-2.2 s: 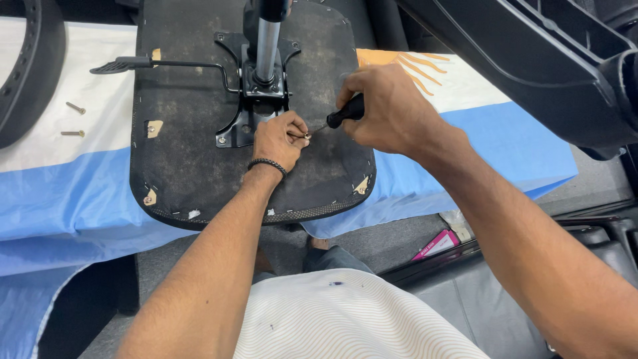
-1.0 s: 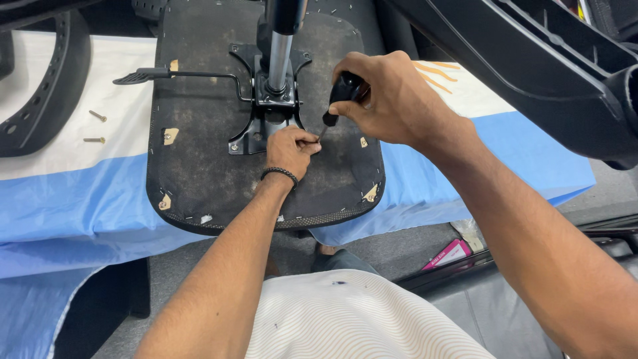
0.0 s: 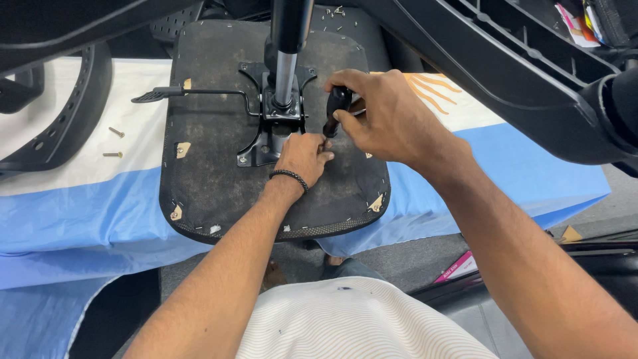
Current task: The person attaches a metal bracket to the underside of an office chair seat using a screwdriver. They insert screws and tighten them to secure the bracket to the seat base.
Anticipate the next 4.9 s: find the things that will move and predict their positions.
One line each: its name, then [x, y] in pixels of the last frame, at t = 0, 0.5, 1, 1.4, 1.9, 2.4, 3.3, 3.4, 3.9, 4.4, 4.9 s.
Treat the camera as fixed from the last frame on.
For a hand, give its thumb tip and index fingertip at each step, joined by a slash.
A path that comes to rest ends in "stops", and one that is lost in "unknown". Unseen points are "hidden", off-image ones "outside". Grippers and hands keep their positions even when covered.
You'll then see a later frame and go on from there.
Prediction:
left hand: [332, 155]/[327, 149] [332, 140]/[327, 137] [346, 139]/[331, 122] [346, 129]/[330, 118] [348, 130]/[335, 115] [353, 129]/[336, 112] [354, 127]/[337, 96] [351, 124]/[338, 94] [353, 120]/[333, 96] [351, 115]/[333, 91] [348, 116]/[339, 88]
right hand: [341, 115]/[330, 82] [336, 115]/[330, 85] [328, 109]/[345, 91] [343, 110]/[341, 85] [349, 109]/[340, 90] [342, 112]/[345, 90] [350, 103]/[347, 85] [347, 105]/[352, 89] [340, 104]/[352, 92] [342, 104]/[350, 89] [338, 102]/[348, 86]

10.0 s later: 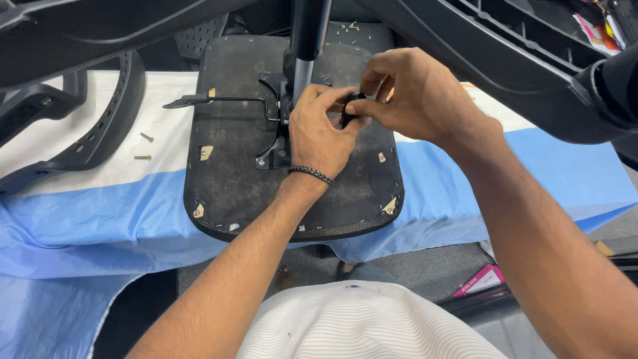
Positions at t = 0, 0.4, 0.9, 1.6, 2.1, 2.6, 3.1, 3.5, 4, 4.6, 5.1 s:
black-handled screwdriver: [348, 117] [352, 117] [350, 123] [353, 129] [348, 130] [347, 128] [347, 130] [347, 132] [350, 135] [354, 133] [357, 134]
left hand: [367, 118]/[356, 94] [368, 123]/[354, 97] [321, 163]/[318, 148] [320, 177]/[324, 156] [320, 177]/[326, 162] stops
right hand: [359, 108]/[370, 95] [355, 107]/[364, 93] [368, 108]/[361, 87] [360, 116]/[358, 100] [361, 119]/[365, 101] [369, 117]/[358, 98] [372, 127]/[356, 103] [351, 118]/[360, 111] [352, 132]/[371, 111] [364, 137]/[367, 116] [373, 143]/[376, 114]

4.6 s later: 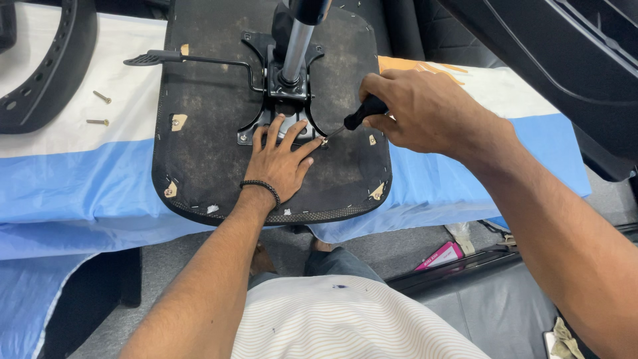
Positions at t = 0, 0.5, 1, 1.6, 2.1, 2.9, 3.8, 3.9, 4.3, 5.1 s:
black-handled screwdriver: [358, 118] [359, 119] [355, 121] [358, 120] [362, 121] [357, 125] [361, 129] [361, 131] [359, 122] [361, 125]
right hand: [369, 124]/[373, 100] [377, 130]/[382, 98] [360, 122]/[384, 112] [362, 108]/[394, 112] [385, 128]/[379, 107] [363, 127]/[377, 103] [369, 147]/[370, 117] [373, 146]/[363, 119] [367, 119]/[387, 110] [370, 128]/[382, 103]

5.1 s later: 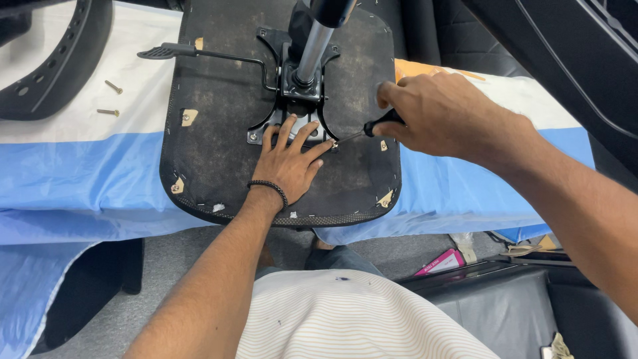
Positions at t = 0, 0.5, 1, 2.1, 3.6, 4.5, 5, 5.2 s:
right hand: [382, 131]/[395, 106] [369, 121]/[397, 113] [374, 127]/[391, 106] [397, 128]/[398, 96] [390, 133]/[395, 101] [389, 125]/[397, 88] [371, 108]/[405, 111] [365, 105]/[388, 99]

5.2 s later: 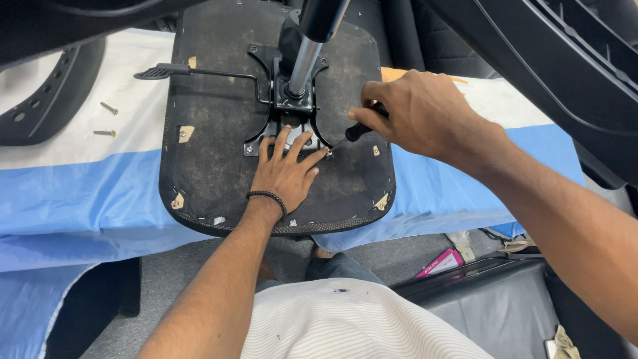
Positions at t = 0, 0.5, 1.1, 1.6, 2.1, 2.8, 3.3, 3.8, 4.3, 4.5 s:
right hand: [357, 115]/[378, 108] [363, 130]/[383, 105] [387, 136]/[387, 109] [375, 126]/[379, 107] [370, 123]/[372, 100] [361, 126]/[376, 111] [366, 130]/[385, 105] [381, 138]/[385, 103] [369, 136]/[379, 104] [375, 130]/[389, 104]

